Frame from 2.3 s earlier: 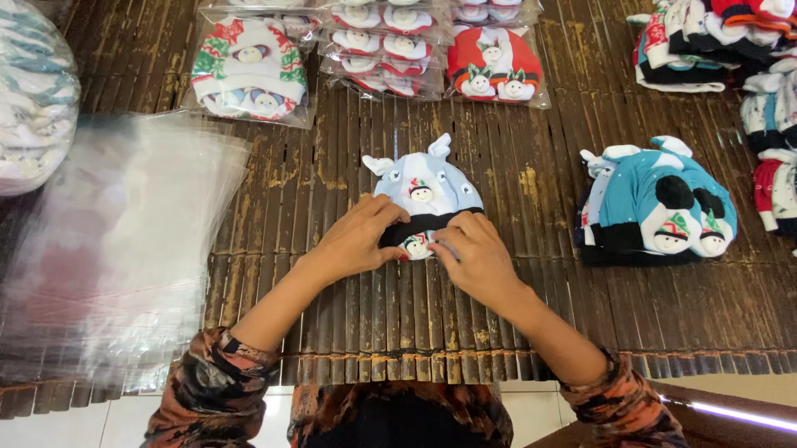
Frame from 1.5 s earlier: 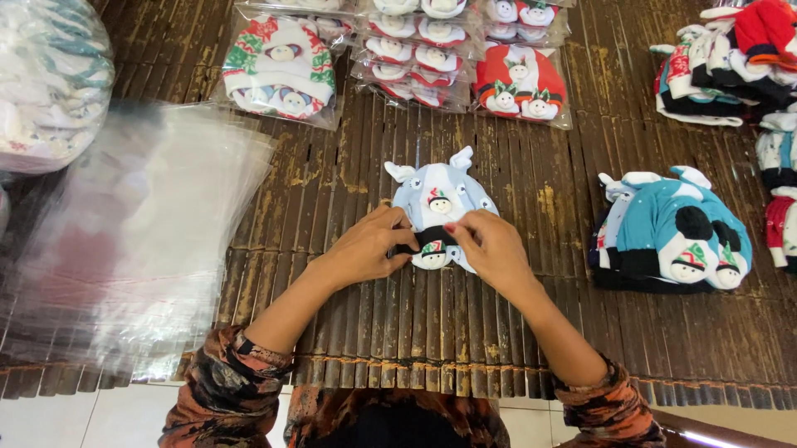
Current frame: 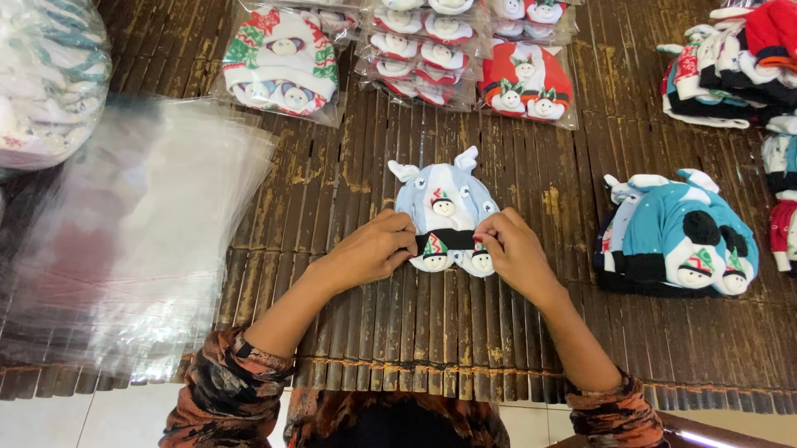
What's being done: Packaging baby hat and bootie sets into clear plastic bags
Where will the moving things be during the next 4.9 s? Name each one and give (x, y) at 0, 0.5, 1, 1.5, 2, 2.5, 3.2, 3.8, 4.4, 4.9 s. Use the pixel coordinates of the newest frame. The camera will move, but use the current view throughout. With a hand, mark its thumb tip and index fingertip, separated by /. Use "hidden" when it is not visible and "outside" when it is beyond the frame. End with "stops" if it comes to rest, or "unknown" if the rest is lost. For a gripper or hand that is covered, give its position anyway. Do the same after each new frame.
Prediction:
light blue baby hat and bootie set: (445, 215) (441, 218) (452, 227) (452, 227) (452, 227) (452, 227) (453, 223) (480, 244) (575, 298) (513, 274)
clear plastic bag: (149, 231) (149, 231) (128, 235) (151, 230) (413, 197) (429, 195) (409, 182) (416, 179) (432, 198) (432, 193)
left hand: (404, 255)/(403, 257) (400, 254)/(399, 255) (206, 220)/(193, 189) (178, 181)/(181, 175) (435, 190)/(432, 177) (419, 222)/(426, 218) (419, 215)/(420, 202) (429, 207)/(445, 190) (461, 248)/(462, 251) (470, 234)/(477, 230)
right hand: (481, 238)/(481, 234) (474, 227)/(476, 224) (505, 215)/(498, 211) (499, 225)/(494, 216) (453, 219)/(445, 219) (505, 216)/(512, 218) (452, 202)/(459, 208) (475, 230)/(481, 220) (568, 288)/(573, 267) (503, 258)/(514, 217)

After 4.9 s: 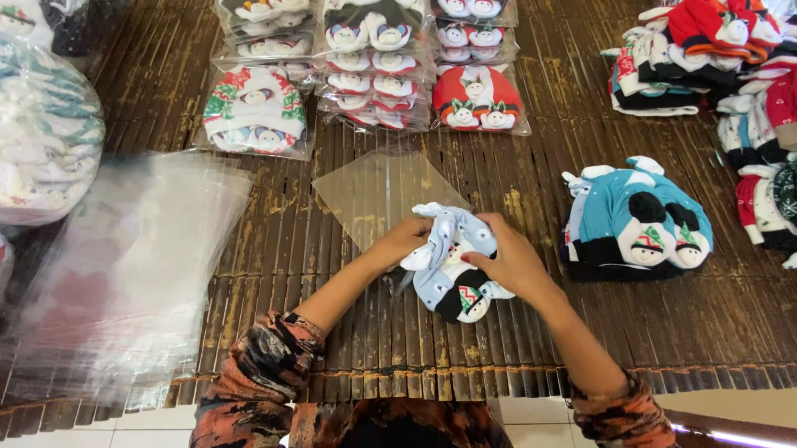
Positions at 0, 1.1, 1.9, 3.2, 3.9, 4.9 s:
light blue baby hat and bootie set: (456, 264) (472, 269) (459, 264) (457, 260) (456, 255) (450, 254)
clear plastic bag: (391, 205) (395, 195) (403, 187) (405, 188) (396, 189) (381, 196)
left hand: (439, 240)/(447, 236) (455, 229)/(464, 201) (426, 230)/(440, 203) (408, 247)/(414, 226) (392, 246)/(401, 233) (416, 263)/(415, 250)
right hand: (469, 258)/(476, 219) (430, 273)/(429, 255) (473, 235)/(484, 214) (429, 241)/(444, 209) (436, 225)/(441, 219) (474, 269)/(459, 247)

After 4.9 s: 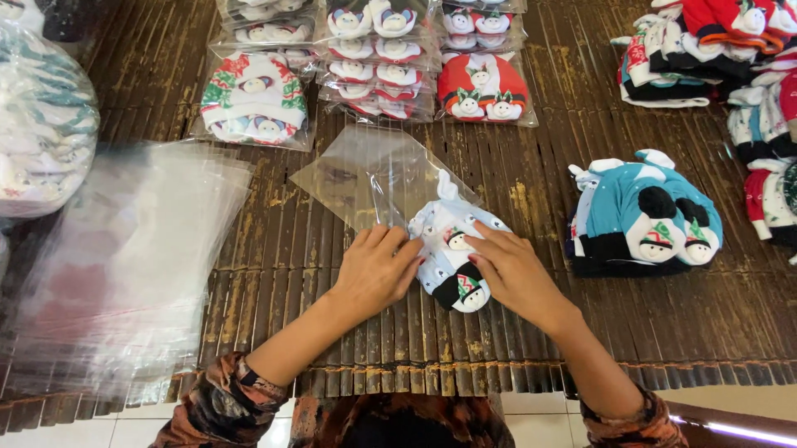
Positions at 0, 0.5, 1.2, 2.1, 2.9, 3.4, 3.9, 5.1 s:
light blue baby hat and bootie set: (458, 249) (461, 248) (457, 247) (462, 230) (464, 226) (465, 248) (454, 237) (433, 221)
clear plastic bag: (384, 187) (382, 179) (382, 175) (386, 178) (374, 181) (391, 215) (418, 212) (435, 229)
left hand: (419, 256)/(418, 242) (401, 233)/(401, 227) (443, 234)/(430, 197) (438, 253)/(449, 219) (451, 214)/(454, 185) (483, 237)/(486, 203) (505, 259)/(509, 227) (520, 281)/(526, 246)
right hand: (478, 262)/(463, 240) (430, 253)/(414, 226) (458, 219)/(459, 200) (498, 214)/(506, 212) (465, 225)/(481, 211) (493, 252)/(498, 236) (501, 249)/(500, 236) (486, 285)/(484, 261)

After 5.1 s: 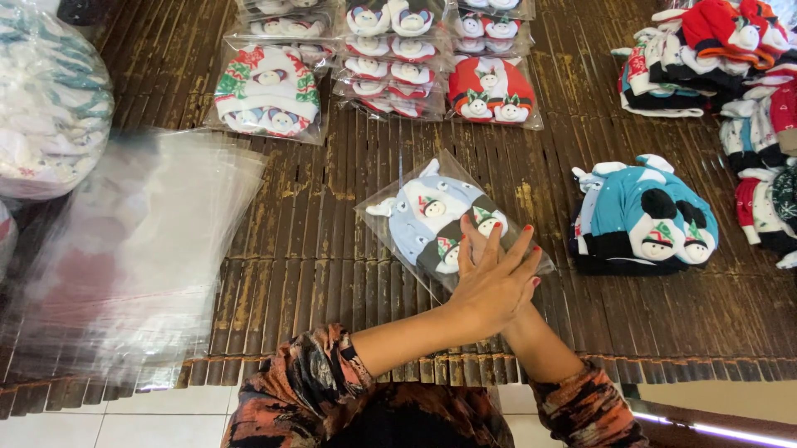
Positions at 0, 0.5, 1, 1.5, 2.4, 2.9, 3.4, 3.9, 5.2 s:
light blue baby hat and bootie set: (441, 224) (444, 219) (427, 188) (432, 191) (438, 181) (435, 191) (458, 187) (521, 79) (497, 83)
clear plastic bag: (451, 229) (463, 232) (434, 204) (435, 214) (438, 183) (435, 194) (458, 189) (521, 80) (499, 85)
left hand: (531, 283)/(536, 249) (510, 263)/(508, 230) (421, 252)/(429, 247) (397, 240)/(372, 206) (377, 208)/(361, 161) (380, 221)/(358, 190) (415, 197)/(412, 163) (492, 93)/(498, 80) (478, 259)/(493, 247)
right hand: (490, 289)/(488, 265) (472, 274)/(466, 242) (483, 298)/(461, 282) (497, 223)/(494, 231) (505, 208)/(504, 207) (500, 215)/(499, 214) (494, 213)/(501, 178) (557, 104)/(555, 78) (642, 253)/(628, 207)

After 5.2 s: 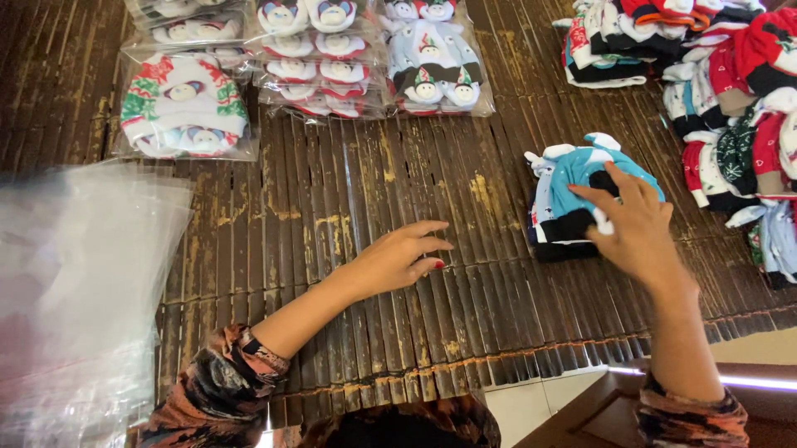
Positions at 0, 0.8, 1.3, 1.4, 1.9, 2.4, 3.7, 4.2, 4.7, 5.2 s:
teal baby hat with white ears: (598, 189) (396, 234) (385, 234) (378, 233) (370, 238) (374, 238) (379, 235) stops
teal snowman bootie: (605, 202) (394, 256) (385, 254) (375, 253) (363, 258) (363, 247) (431, 224) (380, 264) (366, 278) (370, 279)
teal snowman bootie: hidden (425, 243) (419, 247) (411, 249) (405, 251) (441, 213) hidden (448, 226) stops
left hand: (433, 262)/(447, 247) (368, 187)/(381, 202) (366, 248)/(357, 198) (344, 241)/(320, 191) (361, 245)/(343, 196) (334, 222)/(325, 194) (357, 251)/(356, 250) (368, 248)/(365, 247) (345, 267)/(342, 251) (353, 285)/(351, 252)
right hand: (593, 232)/(576, 189) (391, 303)/(375, 238) (410, 223)/(418, 220) (398, 225)/(417, 211) (393, 231)/(387, 213) (441, 189)/(441, 182) (448, 217)/(451, 212) (373, 267)/(370, 260) (374, 271)/(368, 268) (374, 280)/(379, 271)

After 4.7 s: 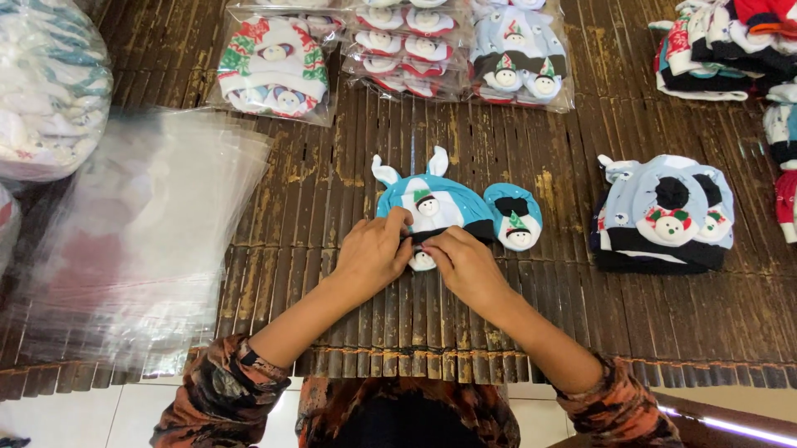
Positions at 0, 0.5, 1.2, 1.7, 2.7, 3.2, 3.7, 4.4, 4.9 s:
teal snowman bootie: (513, 217) (513, 217) (513, 217) (513, 217) (513, 217) (518, 206) (453, 256) (462, 261) (470, 259)
left hand: (404, 241)/(404, 224) (408, 260)/(412, 228) (394, 256)/(407, 243) (396, 254)/(412, 244) (403, 264)/(409, 258) (450, 240)/(456, 232) (453, 219)/(457, 214) (457, 237)/(459, 232) (456, 252)/(465, 239)
right hand: (431, 250)/(425, 246) (427, 260)/(433, 252) (430, 239)/(431, 239) (429, 254)/(419, 253) (528, 207)/(519, 205) (526, 234)/(514, 214) (462, 275)/(442, 262) (463, 285)/(456, 262) (471, 265)/(478, 250)

